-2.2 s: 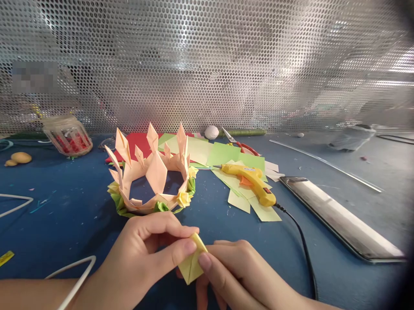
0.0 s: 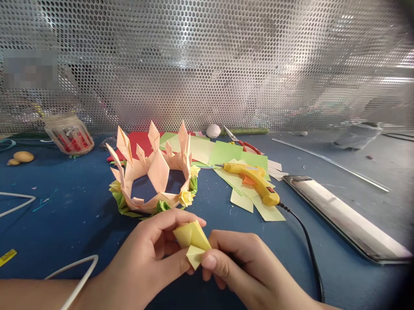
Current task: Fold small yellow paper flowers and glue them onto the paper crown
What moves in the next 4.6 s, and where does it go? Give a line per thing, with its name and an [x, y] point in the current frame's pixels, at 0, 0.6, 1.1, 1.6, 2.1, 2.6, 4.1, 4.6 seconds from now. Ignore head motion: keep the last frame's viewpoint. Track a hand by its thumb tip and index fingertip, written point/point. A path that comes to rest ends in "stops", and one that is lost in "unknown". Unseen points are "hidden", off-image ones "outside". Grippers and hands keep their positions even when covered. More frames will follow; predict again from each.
folded yellow origami paper: [193, 243] [196, 245] [193, 249] [201, 235] [199, 236] [201, 241] [209, 250] [204, 248]
left hand: [210, 249]/[208, 229] [212, 251]/[203, 222] [217, 263]/[208, 234] [210, 279]/[213, 225] [211, 249]/[206, 217] [204, 238]/[207, 212] [207, 244]/[215, 224] [194, 233]/[209, 225]
right hand: [196, 250]/[206, 289] [196, 252]/[194, 282] [194, 256]/[199, 294] [197, 236]/[207, 279] [190, 252]/[203, 278] [187, 265]/[217, 286] [197, 256]/[215, 298] [192, 248]/[193, 244]

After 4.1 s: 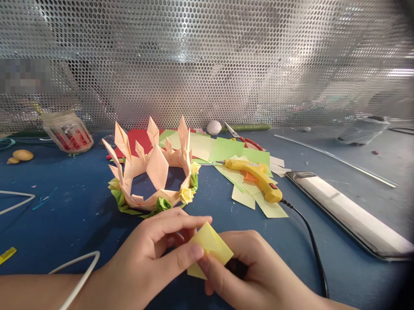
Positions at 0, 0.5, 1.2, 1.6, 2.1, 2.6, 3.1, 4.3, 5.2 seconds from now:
folded yellow origami paper: [210, 248] [204, 246] [202, 264] [205, 243] [203, 246] [205, 241] [204, 242] [204, 244] [203, 252]
left hand: [208, 242]/[216, 221] [194, 231]/[210, 223] [202, 246]/[202, 224] [205, 240]/[197, 210] [198, 227]/[194, 212] [206, 234]/[201, 237] [199, 223]/[200, 245] [202, 227]/[189, 246] [207, 236]/[199, 249]
right hand: [197, 254]/[217, 296] [192, 246]/[193, 242] [193, 269]/[191, 247] [198, 238]/[199, 235] [198, 242]/[203, 235] [210, 234]/[203, 236] [200, 239]/[208, 241] [192, 252]/[210, 240] [195, 260]/[205, 246]

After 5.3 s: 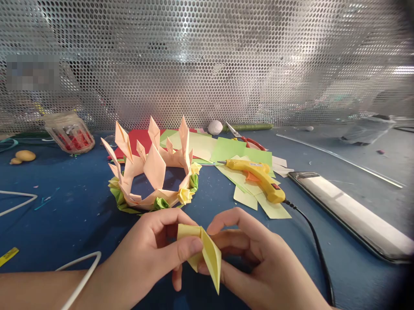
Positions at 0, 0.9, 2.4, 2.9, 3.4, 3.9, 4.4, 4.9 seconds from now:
folded yellow origami paper: [204, 252] [197, 245] [204, 260] [202, 259] [200, 244] [193, 239] [193, 232] [193, 232]
left hand: [210, 236]/[204, 248] [204, 244]/[191, 254] [216, 260]/[192, 273] [212, 249]/[202, 274] [207, 236]/[198, 265] [208, 244]/[207, 250] [204, 248]/[202, 249] [207, 247]/[202, 249]
right hand: [197, 260]/[208, 242] [186, 264]/[210, 258] [204, 234]/[218, 275] [204, 235]/[209, 257] [207, 235]/[198, 233] [201, 244]/[205, 249] [206, 241]/[204, 242] [211, 245]/[201, 263]

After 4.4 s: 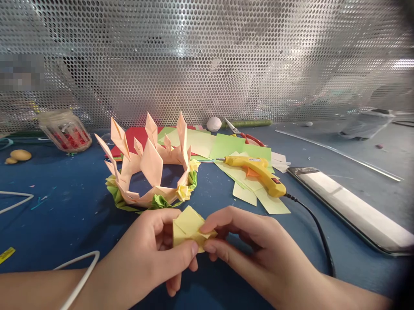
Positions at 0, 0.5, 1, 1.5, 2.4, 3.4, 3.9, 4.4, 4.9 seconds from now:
folded yellow origami paper: [191, 229] [191, 229] [191, 228] [193, 225] [192, 224] [195, 241] [196, 238] [199, 249] [197, 248]
left hand: [203, 245]/[201, 245] [205, 243]/[200, 246] [204, 239]/[204, 251] [200, 232]/[196, 246] [200, 229]/[197, 240] [199, 241]/[199, 232] [198, 233]/[208, 226] [207, 242]/[196, 263] [204, 235]/[187, 255]
right hand: [205, 238]/[202, 238] [209, 241]/[199, 260] [201, 243]/[208, 247] [192, 243]/[205, 227] [201, 227]/[204, 213] [206, 237]/[195, 246] [202, 234]/[204, 239] [201, 237]/[211, 242] [200, 232]/[209, 252]

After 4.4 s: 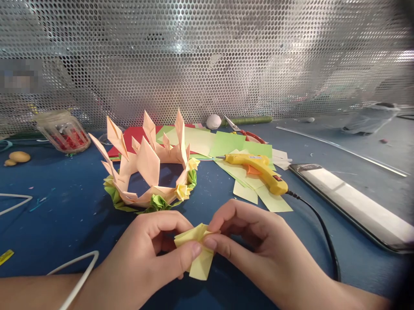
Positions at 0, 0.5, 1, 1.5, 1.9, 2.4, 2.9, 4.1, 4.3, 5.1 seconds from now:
folded yellow origami paper: [198, 250] [196, 249] [199, 257] [197, 232] [199, 232] [198, 232] [200, 233] [198, 235] [198, 236] [204, 243]
left hand: [206, 243]/[195, 265] [203, 236]/[186, 257] [203, 245]/[198, 260] [198, 234]/[194, 242] [204, 240]/[202, 245] [201, 219]/[199, 243] [204, 225]/[209, 226] [205, 226]/[218, 239] [206, 230]/[213, 237] [208, 245]/[207, 243]
right hand: [201, 238]/[210, 243] [199, 233]/[209, 253] [201, 237]/[212, 256] [210, 230]/[208, 234] [217, 235]/[217, 237] [212, 229]/[213, 236] [212, 228]/[210, 238] [213, 238]/[195, 245] [213, 238]/[195, 244] [211, 241]/[213, 257]

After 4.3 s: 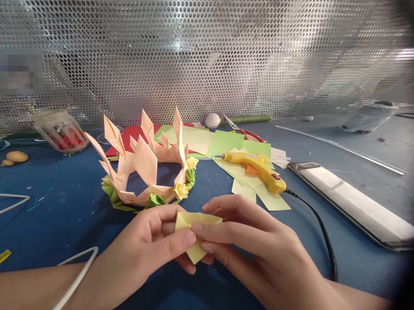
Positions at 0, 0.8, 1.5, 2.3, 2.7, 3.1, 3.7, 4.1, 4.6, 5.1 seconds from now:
folded yellow origami paper: [195, 235] [201, 242] [200, 253] [203, 233] [195, 239] [196, 240] [192, 247] [194, 243] [192, 247] [193, 251]
left hand: [203, 229]/[210, 236] [205, 244]/[204, 242] [203, 239]/[171, 231] [191, 240]/[210, 229] [197, 222]/[200, 220] [210, 218]/[205, 199] [203, 246]/[203, 221] [200, 229]/[203, 205] [202, 250]/[201, 226] [203, 257]/[190, 246]
right hand: [210, 237]/[192, 243] [208, 240]/[210, 255] [196, 300]/[205, 269] [202, 229]/[212, 225] [201, 241]/[204, 247] [191, 254]/[210, 235] [191, 278]/[205, 239] [195, 268]/[208, 235] [192, 278]/[211, 237] [187, 288]/[202, 253]

